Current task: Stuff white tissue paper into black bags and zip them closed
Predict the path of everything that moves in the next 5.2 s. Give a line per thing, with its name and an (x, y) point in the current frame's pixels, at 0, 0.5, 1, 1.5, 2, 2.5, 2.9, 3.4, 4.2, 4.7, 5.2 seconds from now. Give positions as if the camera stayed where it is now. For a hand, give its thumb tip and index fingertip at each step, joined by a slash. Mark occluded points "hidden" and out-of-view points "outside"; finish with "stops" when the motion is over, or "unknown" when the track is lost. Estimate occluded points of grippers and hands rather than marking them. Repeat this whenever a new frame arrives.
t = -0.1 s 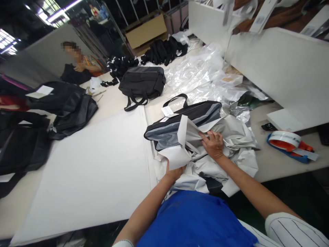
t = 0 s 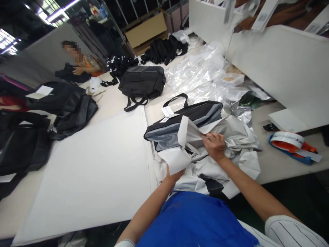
crumpled white tissue paper: (205, 156) (207, 159) (209, 162) (208, 159) (208, 160) (209, 159) (210, 156) (210, 160) (201, 163) (198, 163) (196, 163)

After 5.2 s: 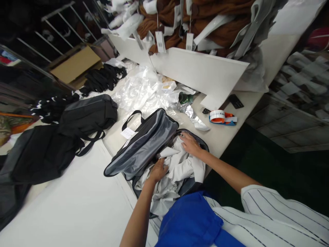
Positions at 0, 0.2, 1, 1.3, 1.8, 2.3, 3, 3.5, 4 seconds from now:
crumpled white tissue paper: (171, 170) (172, 170) (172, 167) (174, 166) (172, 167) (177, 163) (172, 167) stops
left hand: (167, 167)/(166, 157) (168, 168)/(166, 157) (169, 167)/(166, 157) (169, 167)/(166, 157) (165, 199)/(161, 189) (159, 199)/(161, 196) (163, 212)/(170, 200) (125, 180)/(119, 172) (124, 170)/(127, 166)
right hand: (183, 143)/(181, 139) (198, 168)/(195, 157) (199, 165)/(194, 162) (199, 153)/(195, 152) (186, 173)/(179, 163) (175, 178)/(175, 173) (198, 164)/(197, 164) (164, 123)/(165, 114) (167, 117)/(165, 111)

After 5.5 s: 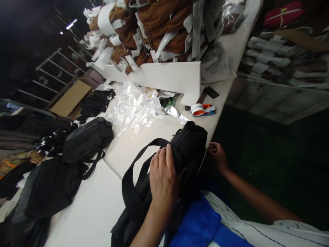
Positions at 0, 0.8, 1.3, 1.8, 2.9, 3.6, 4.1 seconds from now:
black bag with grey lining: (162, 182) (158, 169) (155, 167) (159, 171) (158, 174) (155, 174) (159, 177)
left hand: (180, 165)/(169, 147) (167, 165)/(172, 163) (164, 166)/(169, 154) (164, 166)/(168, 154) (159, 168)/(166, 154) (158, 169)/(163, 156) (157, 174)/(162, 160)

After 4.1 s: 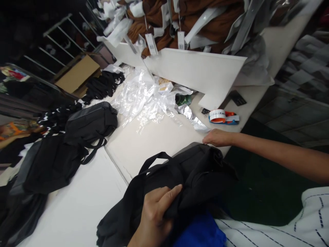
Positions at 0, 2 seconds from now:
black bag with grey lining: (167, 192) (161, 181)
left hand: (172, 201)/(182, 185) (174, 163)/(177, 153)

